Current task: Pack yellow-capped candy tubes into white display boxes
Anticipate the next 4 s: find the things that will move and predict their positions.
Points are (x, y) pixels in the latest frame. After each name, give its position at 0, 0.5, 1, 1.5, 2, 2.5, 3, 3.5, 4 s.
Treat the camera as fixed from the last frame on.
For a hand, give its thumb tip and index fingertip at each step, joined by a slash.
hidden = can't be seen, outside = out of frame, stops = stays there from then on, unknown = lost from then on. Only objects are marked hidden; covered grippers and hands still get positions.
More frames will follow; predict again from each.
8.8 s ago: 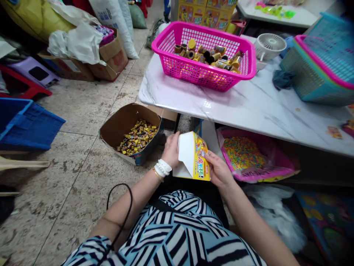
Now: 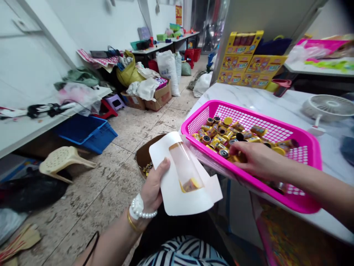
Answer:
white and yellow display box: (183, 176) (178, 133) (195, 124) (203, 109) (209, 109) (211, 118) stops
yellow-capped candy tube: (235, 157) (183, 151) (196, 140) (208, 133) (208, 129) (205, 140) (205, 137) (209, 135) (208, 139)
yellow-capped candy tube: hidden (236, 107) (207, 121) (206, 124) (210, 122) (209, 131) (209, 129) (212, 128) (212, 131)
yellow-capped candy tube: hidden hidden hidden hidden hidden (238, 132) (235, 119) (215, 120) (216, 120)
yellow-capped candy tube: hidden hidden hidden hidden hidden hidden hidden (242, 121) (255, 109)
left hand: (168, 158)/(173, 154) (162, 108)/(170, 106) (181, 91)/(189, 90) (193, 91)/(205, 98) (197, 90)/(211, 95) (201, 99)/(212, 108) (201, 98)/(211, 106) (201, 98)/(212, 107) (202, 101)/(213, 109)
right hand: (231, 161)/(231, 158) (241, 111)/(236, 103) (210, 123)/(204, 122) (237, 112)/(227, 111) (251, 131)/(247, 129) (241, 138)/(227, 128) (239, 116)/(229, 114) (241, 123)/(241, 128) (255, 113)/(246, 98)

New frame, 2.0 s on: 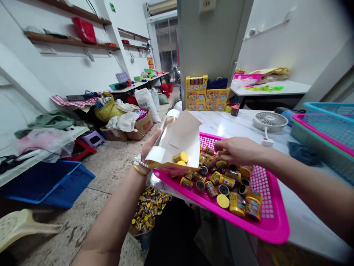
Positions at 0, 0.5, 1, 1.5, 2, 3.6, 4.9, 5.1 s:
white and yellow display box: (177, 144) (181, 152) (180, 150) (181, 149) (180, 151) (178, 156) (188, 153) (187, 155)
yellow-capped candy tube: (180, 163) (179, 175) (180, 172) (182, 170) (183, 174) (183, 176) (194, 173) (191, 179)
yellow-capped candy tube: (181, 157) (182, 165) (182, 163) (183, 162) (185, 165) (185, 166) (194, 166) (193, 168)
yellow-capped candy tube: hidden (208, 160) (198, 153) (185, 153) (186, 153) hidden (195, 157) (194, 158)
yellow-capped candy tube: hidden hidden hidden (207, 150) (210, 142) hidden (196, 149) (196, 150)
yellow-capped candy tube: hidden hidden hidden hidden hidden hidden (219, 130) (199, 139)
left hand: (162, 131)/(176, 132) (168, 136)/(180, 142) (167, 136)/(179, 140) (168, 136)/(180, 141) (169, 138)/(181, 143) (171, 140)/(180, 144) (177, 140)/(189, 144) (177, 141)/(191, 145)
right hand: (219, 157)/(216, 155) (212, 166)/(198, 158) (199, 150)/(193, 148) (206, 153)/(209, 157) (211, 146)/(202, 134) (175, 149)/(180, 143) (211, 134)/(211, 125) (196, 141)/(192, 136)

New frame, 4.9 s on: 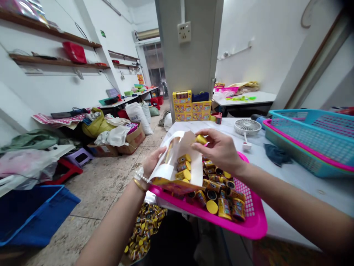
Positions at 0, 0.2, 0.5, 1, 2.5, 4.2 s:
white and yellow display box: (178, 163) (177, 165) (177, 171) (177, 170) (175, 164) (176, 160)
yellow-capped candy tube: (201, 140) (186, 149) (184, 147) (186, 148) hidden hidden
yellow-capped candy tube: hidden hidden hidden (218, 171) (180, 170) (176, 179)
right hand: (195, 144)/(195, 136) (183, 151)/(180, 147) (208, 152)/(209, 153) (220, 176)/(216, 171) (172, 184)/(174, 167) (191, 159)/(186, 149)

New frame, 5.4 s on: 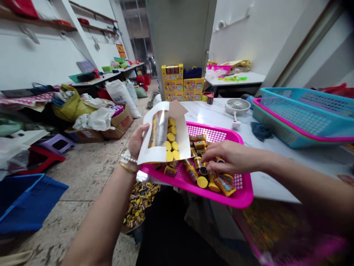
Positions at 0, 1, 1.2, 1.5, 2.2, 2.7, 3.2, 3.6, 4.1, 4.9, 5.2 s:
yellow-capped candy tube: hidden (207, 158) (201, 146) (170, 135) (164, 137) (164, 138) hidden hidden hidden hidden hidden
yellow-capped candy tube: hidden hidden hidden hidden (197, 133) (167, 130) hidden hidden hidden hidden hidden
yellow-capped candy tube: hidden hidden hidden hidden hidden hidden (211, 144) (212, 140) (166, 117) hidden hidden
left hand: (149, 126)/(161, 122) (149, 125)/(162, 122) (150, 126)/(163, 125) (152, 127)/(165, 127) (149, 126)/(163, 124) (151, 127)/(164, 125) (149, 127)/(163, 126) (149, 126)/(163, 125) (149, 125)/(161, 123) (148, 128)/(154, 127) (151, 127)/(165, 126)
right hand: (209, 170)/(204, 170) (215, 166)/(205, 162) (208, 155)/(200, 148) (161, 135)/(158, 135) (198, 138)/(189, 132) (186, 124)/(184, 123) (219, 153)/(210, 148) (213, 142)/(208, 143) (166, 121)/(161, 122) (164, 145)/(156, 143) (170, 143)/(160, 140)

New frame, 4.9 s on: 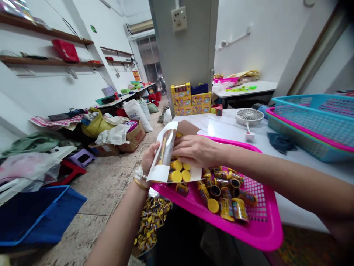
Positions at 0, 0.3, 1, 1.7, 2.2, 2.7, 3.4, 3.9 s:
yellow-capped candy tube: hidden hidden (205, 180) (218, 154) (189, 153) (192, 152) (198, 142) (176, 165)
left hand: (161, 143)/(166, 143) (163, 143)/(176, 142) (159, 143)/(169, 140) (160, 142)/(172, 139) (161, 142)/(174, 142) (163, 143)/(176, 143) (160, 142)/(173, 140) (161, 144)/(168, 145)
right hand: (175, 161)/(168, 158) (181, 159)/(172, 156) (215, 196)/(213, 192) (216, 161)/(208, 158) (196, 150)/(194, 148) (196, 154)/(194, 146) (198, 149)/(192, 141) (168, 176)/(172, 174)

